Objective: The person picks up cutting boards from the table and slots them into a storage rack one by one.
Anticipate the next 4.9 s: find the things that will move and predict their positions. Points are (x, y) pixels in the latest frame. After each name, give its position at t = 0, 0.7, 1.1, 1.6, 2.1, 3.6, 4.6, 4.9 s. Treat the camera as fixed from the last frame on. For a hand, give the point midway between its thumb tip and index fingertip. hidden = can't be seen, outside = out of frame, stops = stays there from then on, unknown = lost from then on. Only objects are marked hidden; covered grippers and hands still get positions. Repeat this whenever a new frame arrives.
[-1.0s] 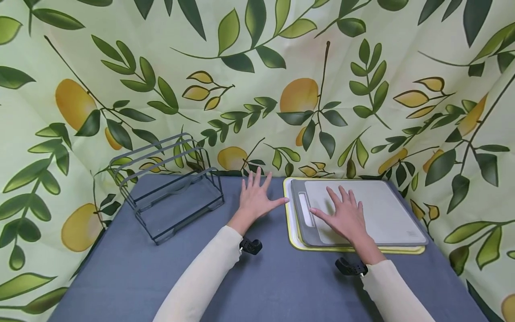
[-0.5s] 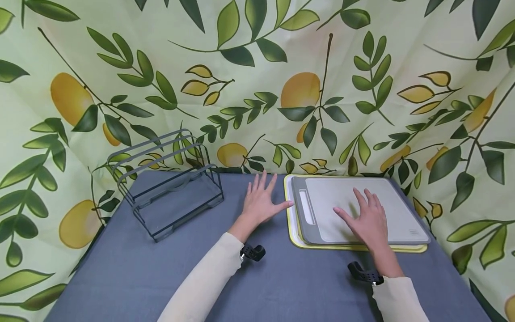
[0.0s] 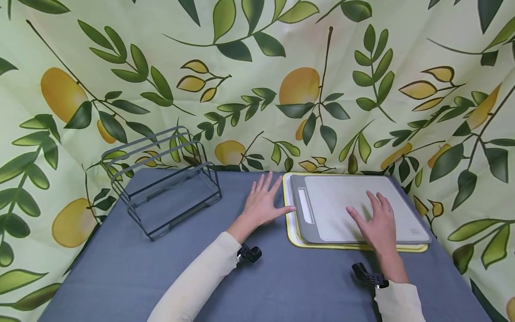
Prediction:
left hand: (291, 192) (305, 199) (308, 200) (305, 204) (302, 205) (299, 203) stops
right hand: (365, 201) (393, 209) (404, 213) (415, 217) stops

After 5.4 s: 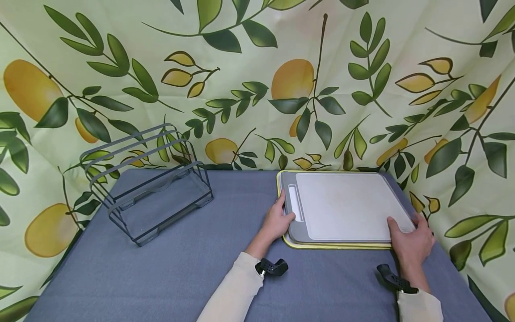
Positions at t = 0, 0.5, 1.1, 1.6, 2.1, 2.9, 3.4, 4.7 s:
white cutting board with gray rim and handle: (347, 206) (346, 206) (344, 206) (344, 206) (343, 205) (342, 206) (337, 205) (333, 207)
left hand: (290, 202) (289, 202) (287, 201) (286, 200) (286, 200) (286, 199) (279, 199) (275, 202)
right hand: (412, 218) (409, 219) (407, 219) (406, 219) (406, 219) (402, 221) (398, 221) (393, 220)

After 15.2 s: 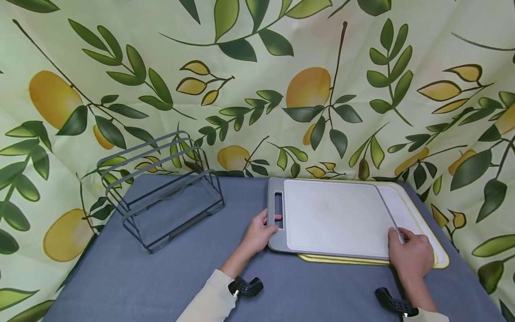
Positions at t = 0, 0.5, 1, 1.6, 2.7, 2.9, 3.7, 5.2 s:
white cutting board with gray rim and handle: (334, 216) (332, 216) (331, 215) (332, 215) (329, 216) (328, 216) (327, 217) (324, 217)
left hand: (280, 221) (279, 220) (277, 220) (278, 220) (274, 221) (274, 221) (273, 221) (269, 219)
right hand: (406, 233) (405, 233) (404, 233) (403, 232) (398, 232) stops

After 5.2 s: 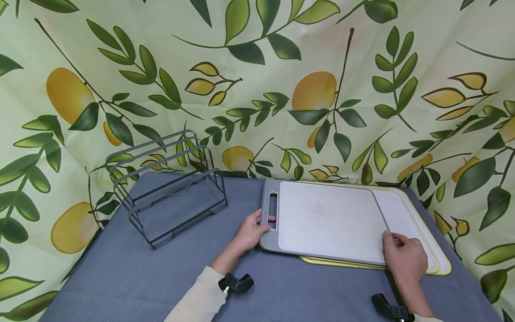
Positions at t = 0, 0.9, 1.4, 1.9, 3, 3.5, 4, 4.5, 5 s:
white cutting board with gray rim and handle: (326, 219) (325, 218) (323, 218) (322, 218) (317, 218) (315, 218) stops
left hand: (272, 220) (271, 220) (271, 220) (269, 220) (263, 217) (260, 217) (258, 216) stops
right hand: (397, 237) (395, 237) (394, 237) (392, 237) (385, 236) (383, 236) stops

